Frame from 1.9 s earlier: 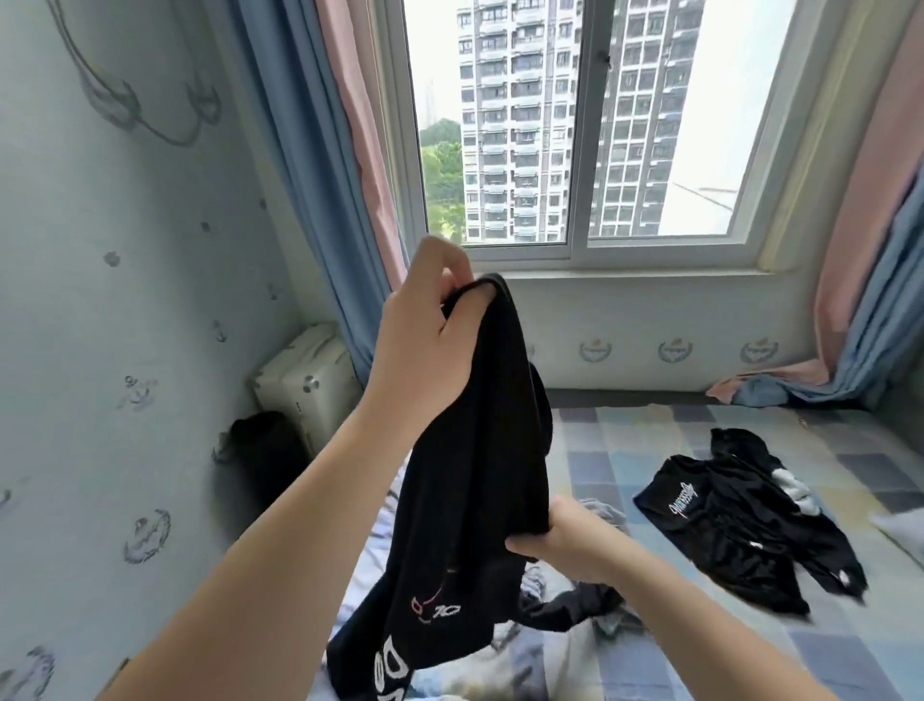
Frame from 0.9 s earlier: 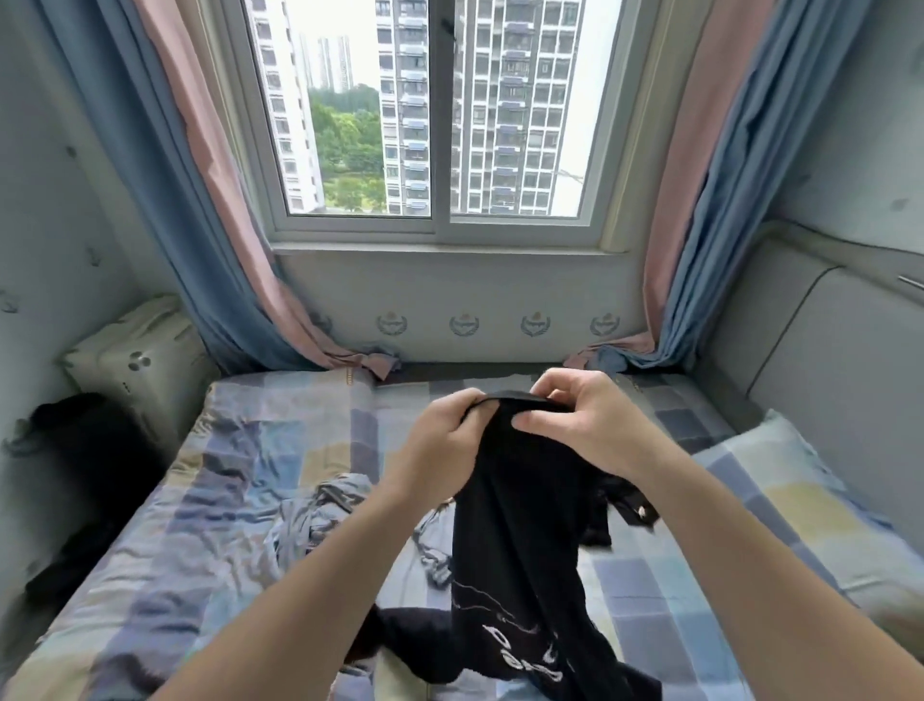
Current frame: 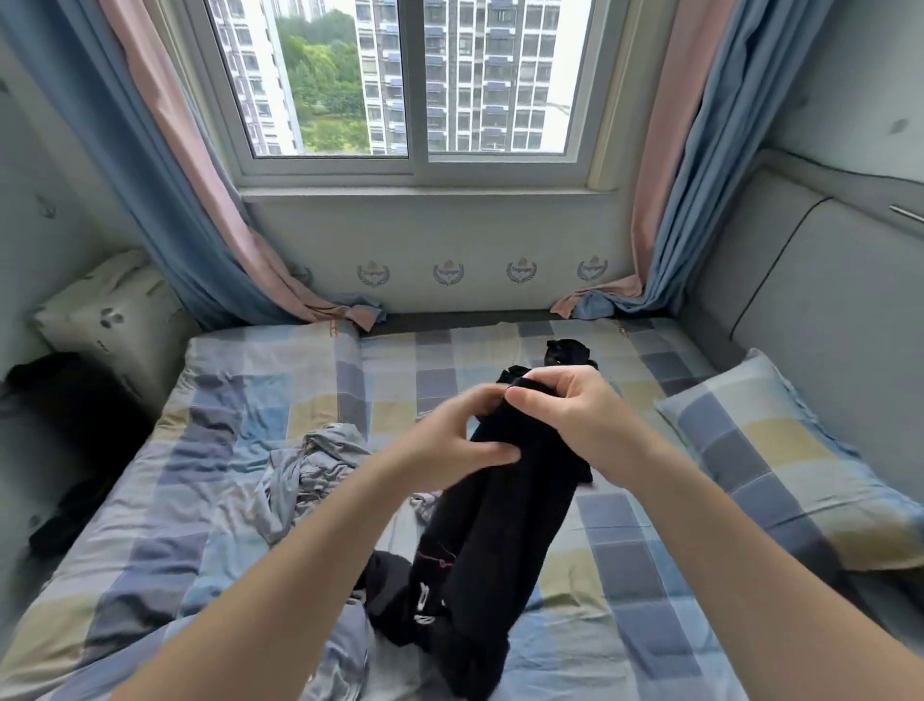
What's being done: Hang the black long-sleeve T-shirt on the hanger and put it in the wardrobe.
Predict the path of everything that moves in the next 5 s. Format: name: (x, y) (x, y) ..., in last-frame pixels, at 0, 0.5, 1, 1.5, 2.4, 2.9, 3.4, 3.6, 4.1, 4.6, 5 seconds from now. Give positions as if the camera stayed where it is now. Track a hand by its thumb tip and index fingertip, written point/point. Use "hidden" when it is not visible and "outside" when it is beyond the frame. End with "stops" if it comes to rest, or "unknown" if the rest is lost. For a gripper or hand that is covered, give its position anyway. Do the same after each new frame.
black long-sleeve T-shirt: (491, 535) (497, 492) (521, 518) (479, 517) (465, 509) (534, 531) (503, 483) (474, 499) (476, 533) (516, 496) (507, 512)
left hand: (515, 446)/(525, 405) (465, 342)/(487, 350) (528, 490)/(534, 457) (485, 404)/(487, 429) (414, 361)/(426, 396) (526, 456)/(517, 447) (470, 441)/(488, 430) (463, 400)/(478, 402) (447, 404)/(436, 405) (490, 489)/(472, 491) (427, 458)/(431, 460)
right hand: (510, 390)/(504, 406) (551, 451)/(557, 464) (526, 350)/(517, 367) (545, 371)/(550, 356) (564, 529)/(561, 536) (553, 418)/(539, 424) (544, 396)/(531, 388) (511, 445)/(523, 392) (500, 456)/(492, 459) (552, 414)/(539, 414) (561, 458)/(556, 451)

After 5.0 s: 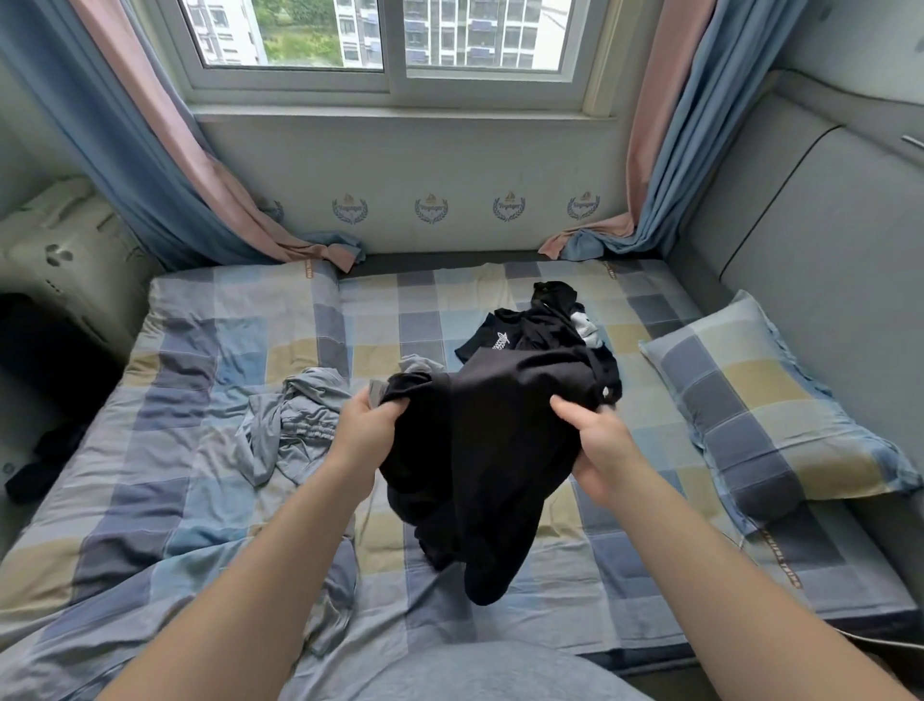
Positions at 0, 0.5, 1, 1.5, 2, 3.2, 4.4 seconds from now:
black long-sleeve T-shirt: (491, 455) (448, 522) (426, 521) (456, 502) (451, 552) outside hidden
left hand: (407, 401)/(411, 404) (440, 423)/(464, 433) (426, 404)/(449, 395) (362, 435)/(390, 422) (393, 526)/(386, 514) outside unknown
right hand: (548, 400)/(543, 393) (488, 446)/(482, 381) (435, 465)/(439, 451) (559, 422)/(545, 410) (580, 496)/(561, 492) outside unknown

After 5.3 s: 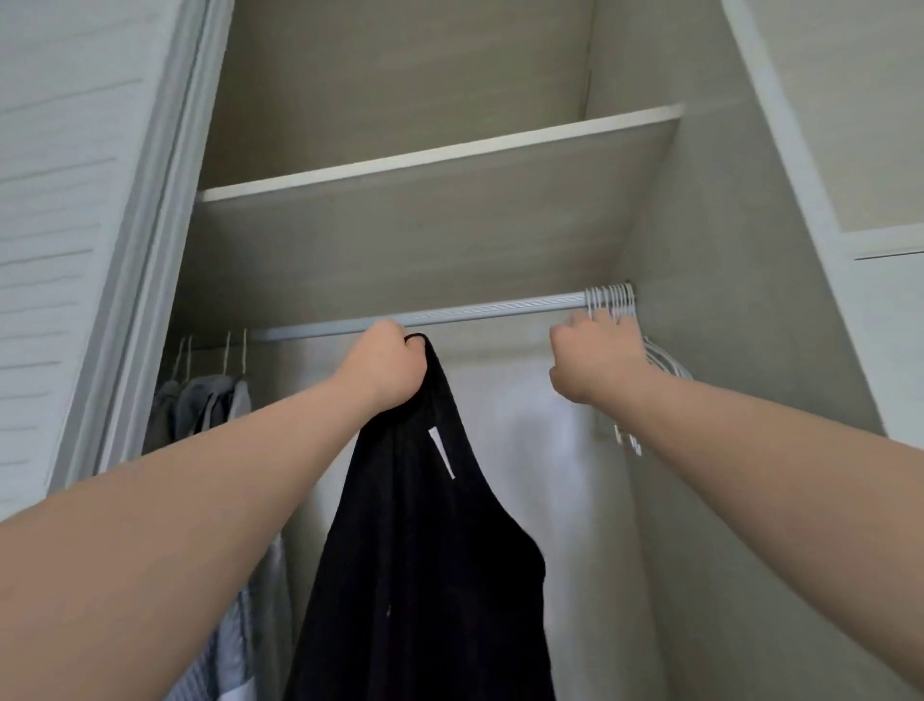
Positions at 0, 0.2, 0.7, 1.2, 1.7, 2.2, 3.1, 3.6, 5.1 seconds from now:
black long-sleeve T-shirt: (419, 564) (425, 543) (413, 541) (285, 552) outside hidden hidden hidden hidden
white wire hanger: hidden (601, 362) (579, 357) (467, 341) (370, 406) hidden hidden hidden hidden
left hand: (408, 336)/(400, 358) (426, 341)/(420, 362) (394, 342)/(385, 367) (273, 251)/(270, 280) outside unknown
right hand: (567, 361)/(564, 349) (601, 359)/(603, 332) (599, 331)/(588, 322) (514, 331)/(517, 336) (362, 275)/(358, 286) unknown

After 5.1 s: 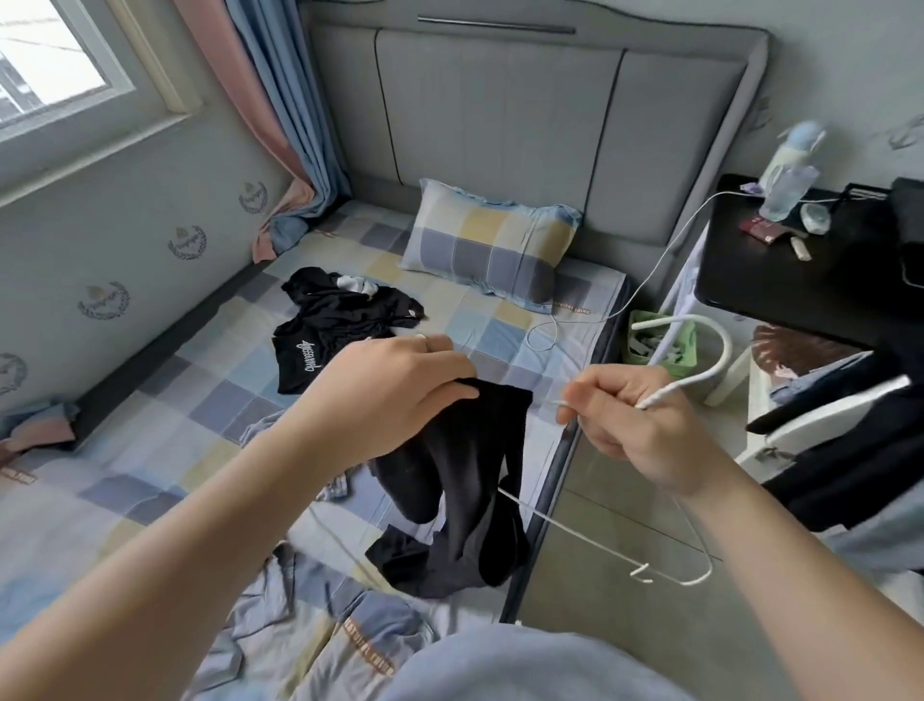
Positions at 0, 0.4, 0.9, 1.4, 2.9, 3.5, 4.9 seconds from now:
black long-sleeve T-shirt: (455, 477) (442, 478) (435, 500) (438, 493) (519, 510) (504, 510) (466, 496)
white wire hanger: (599, 455) (561, 422) (475, 397) (469, 377) (558, 429) (573, 410) (460, 375)
left hand: (475, 380)/(470, 386) (460, 373)/(465, 376) (448, 372)/(448, 385) (449, 362)/(432, 396) (398, 414)/(410, 416) (380, 415)/(382, 395) (319, 387)/(333, 371)
right hand: (566, 383)/(562, 420) (601, 383)/(590, 412) (577, 409)/(564, 399) (481, 460)/(478, 448) (542, 380)/(557, 378) (581, 347)/(579, 388) (643, 464)/(631, 465)

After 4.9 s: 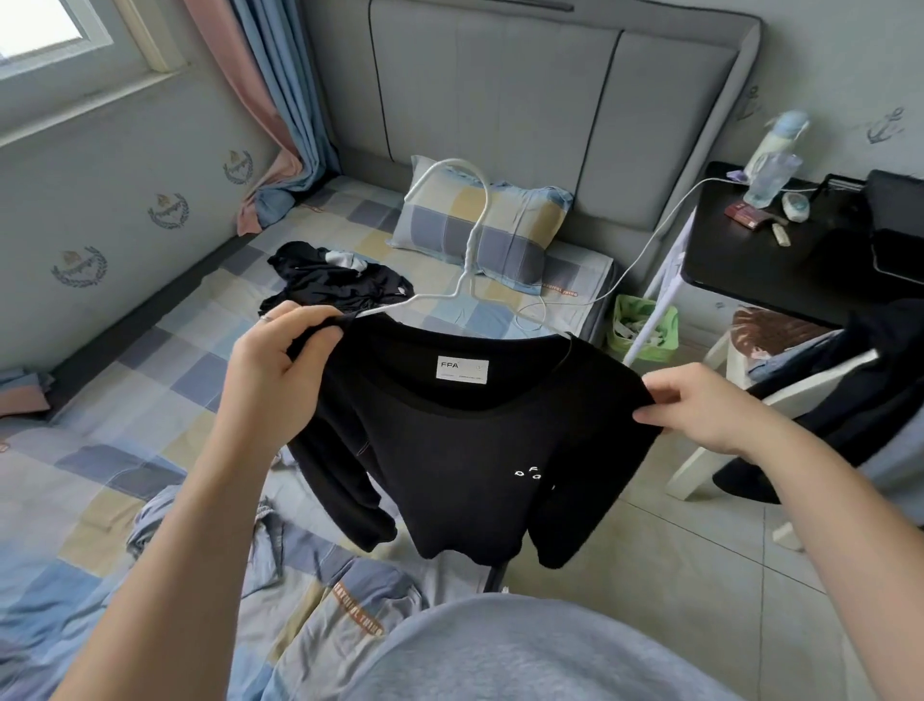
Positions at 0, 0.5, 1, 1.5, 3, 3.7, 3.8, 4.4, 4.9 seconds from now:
black long-sleeve T-shirt: (469, 441) (471, 423) (574, 442) (881, 573) outside hidden hidden hidden hidden
white wire hanger: (465, 325) (440, 313) (609, 358) outside hidden hidden hidden hidden hidden
left hand: (328, 330)/(341, 315) (319, 341)/(329, 325) (481, 338)/(494, 330) (810, 416)/(828, 418) outside unknown
right hand: (635, 417)/(624, 417) (658, 373)/(655, 363) (727, 413)/(727, 416) outside unknown

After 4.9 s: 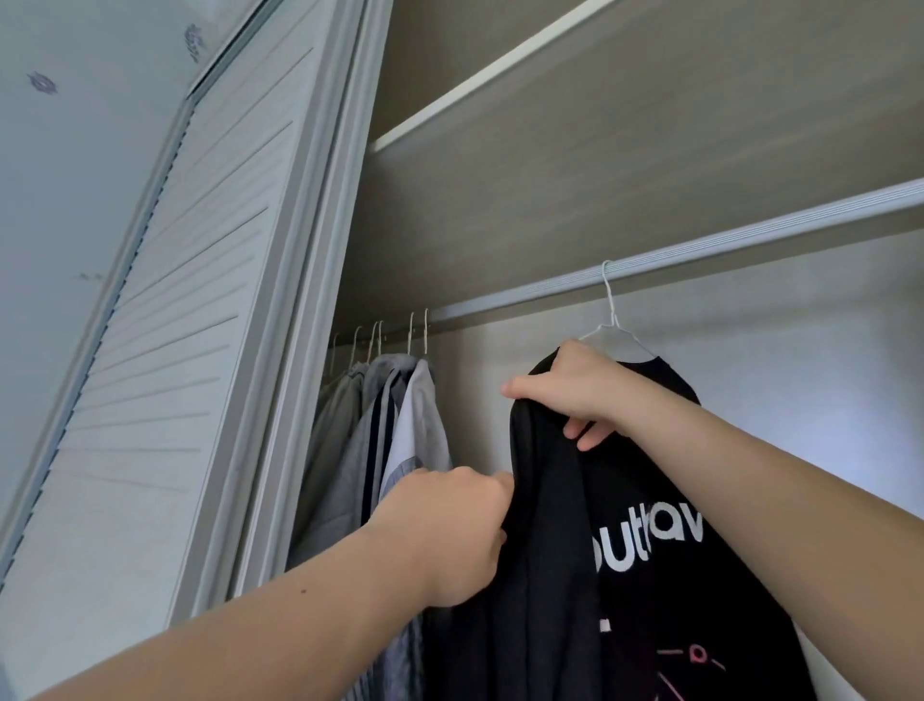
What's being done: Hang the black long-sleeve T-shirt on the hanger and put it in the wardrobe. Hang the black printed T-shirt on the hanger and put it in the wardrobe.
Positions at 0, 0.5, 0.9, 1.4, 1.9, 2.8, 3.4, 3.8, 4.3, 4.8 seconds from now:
black long-sleeve T-shirt: (606, 549) (526, 545) (432, 544) (430, 582) hidden hidden hidden hidden hidden hidden
white wire hanger: (614, 354) (505, 365) (445, 372) (448, 373) hidden hidden hidden hidden hidden hidden
left hand: (499, 518)/(488, 510) (441, 517)/(435, 512) (383, 504)/(396, 482) (344, 527)/(329, 521) unknown
right hand: (502, 388)/(546, 391) (477, 397)/(484, 400) (458, 396)/(453, 395) (381, 404)/(388, 369) unknown

